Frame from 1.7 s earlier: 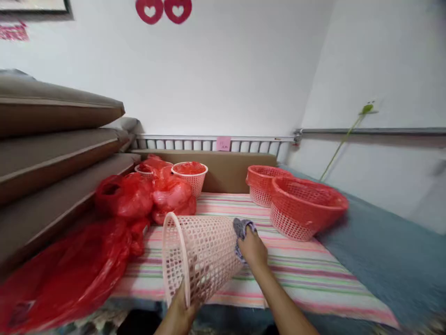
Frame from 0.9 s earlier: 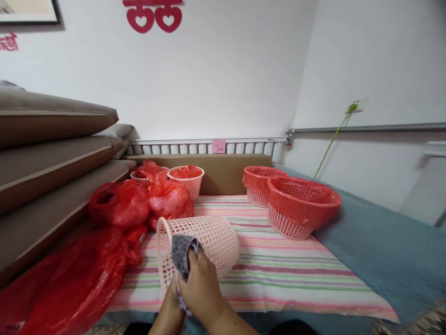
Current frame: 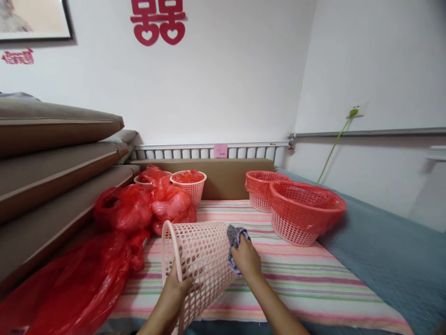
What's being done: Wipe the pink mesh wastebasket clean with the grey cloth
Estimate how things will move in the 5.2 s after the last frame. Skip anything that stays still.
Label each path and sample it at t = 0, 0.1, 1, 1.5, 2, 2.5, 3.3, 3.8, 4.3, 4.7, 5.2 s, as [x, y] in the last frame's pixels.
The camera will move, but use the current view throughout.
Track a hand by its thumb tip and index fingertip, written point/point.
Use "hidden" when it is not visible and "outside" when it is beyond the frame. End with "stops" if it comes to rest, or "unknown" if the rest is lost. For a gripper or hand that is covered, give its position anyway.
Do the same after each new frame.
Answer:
grey cloth: [236, 242] [227, 241] [244, 241] [234, 245] [220, 241] [238, 241] [235, 236] [237, 237] [237, 237] [236, 238] [223, 240]
left hand: [197, 272]/[181, 247] [198, 275]/[181, 251] [199, 289]/[187, 259] [198, 285]/[184, 257] [199, 293]/[190, 263] [197, 276]/[184, 250] [200, 297]/[192, 267] [199, 301]/[194, 268] [200, 297]/[193, 264] [198, 277]/[184, 249] [197, 285]/[183, 251]
right hand: [236, 245]/[237, 235] [227, 247]/[227, 236] [244, 245]/[245, 237] [232, 249]/[233, 239] [223, 249]/[222, 239] [236, 245]/[239, 238] [237, 240]/[238, 231] [238, 242]/[240, 233] [238, 243]/[239, 234] [238, 244]/[239, 235] [223, 246]/[225, 236]

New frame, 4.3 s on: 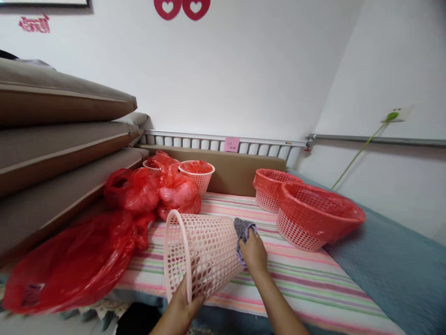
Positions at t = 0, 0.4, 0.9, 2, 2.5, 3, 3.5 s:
grey cloth: [243, 233] [243, 233] [229, 233] [250, 237] [195, 248] [245, 237] [209, 240]
left hand: [205, 286]/[198, 253] [205, 267]/[191, 237] [202, 273]/[189, 238] [203, 280]/[199, 252] [202, 284]/[196, 250] [207, 282]/[200, 250] [206, 276]/[194, 243]
right hand: [244, 238]/[245, 230] [244, 240]/[245, 231] [229, 239]/[231, 230] [249, 237]/[252, 231] [193, 261]/[191, 239] [246, 240]/[248, 233] [211, 248]/[212, 232]

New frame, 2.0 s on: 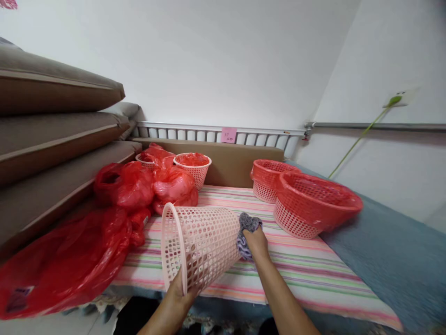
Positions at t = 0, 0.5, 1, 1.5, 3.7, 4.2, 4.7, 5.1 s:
pink mesh wastebasket: [201, 245] [203, 242] [202, 245] [201, 243] [224, 211] stops
grey cloth: [247, 230] [190, 245] [243, 230] [206, 235] [242, 211] [228, 207] [248, 205] [220, 215]
left hand: [200, 278]/[195, 248] [199, 281]/[192, 246] [203, 280]/[197, 245] [203, 273]/[190, 239] [229, 222]/[220, 214] unknown
right hand: [247, 229]/[249, 223] [189, 258]/[187, 236] [243, 233]/[246, 226] [208, 243]/[209, 226] [243, 215]/[243, 207] [232, 216]/[229, 204] [250, 207]/[248, 202] [225, 223]/[222, 210]

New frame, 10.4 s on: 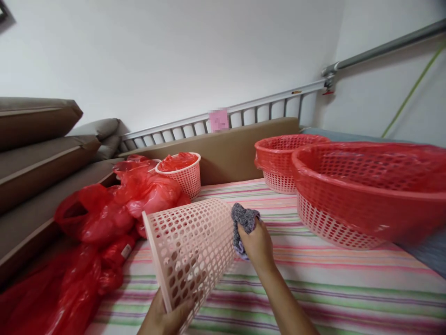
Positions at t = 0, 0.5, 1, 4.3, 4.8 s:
grey cloth: [243, 223] [181, 268] [243, 224] [239, 226] [228, 230]
left hand: [192, 296]/[185, 255] [194, 316]/[193, 287] [194, 316]/[188, 263] unknown
right hand: [242, 222]/[244, 216] [185, 283]/[177, 258] [243, 225]/[246, 217] [237, 231]/[234, 217] [230, 236]/[229, 222]

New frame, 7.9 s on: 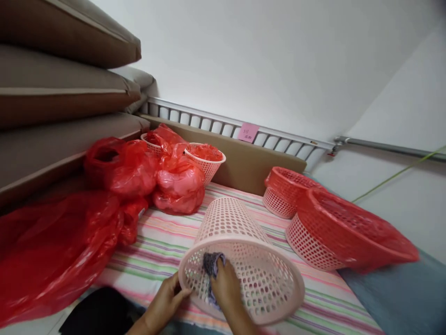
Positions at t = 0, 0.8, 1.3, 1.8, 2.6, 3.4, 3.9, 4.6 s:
pink mesh wastebasket: [238, 259] [231, 252] [236, 254] [249, 260] [247, 261] [257, 271] [245, 264] [264, 273]
grey cloth: [213, 267] [207, 266] [214, 254] [223, 290] [222, 254] [220, 267] [225, 239] [224, 273]
left hand: [193, 288]/[195, 280] [190, 283]/[188, 287] [195, 288]/[193, 289] [210, 285]/[208, 278] [211, 296]/[210, 294] [212, 284]/[213, 277] [215, 303]/[208, 303] [218, 286]/[215, 280]
right hand: [219, 274]/[217, 259] [211, 276]/[209, 263] [221, 262]/[218, 251] [229, 303]/[226, 282] [217, 239]/[219, 234] [226, 265]/[224, 253] [227, 232]/[224, 226] [229, 288]/[228, 272]

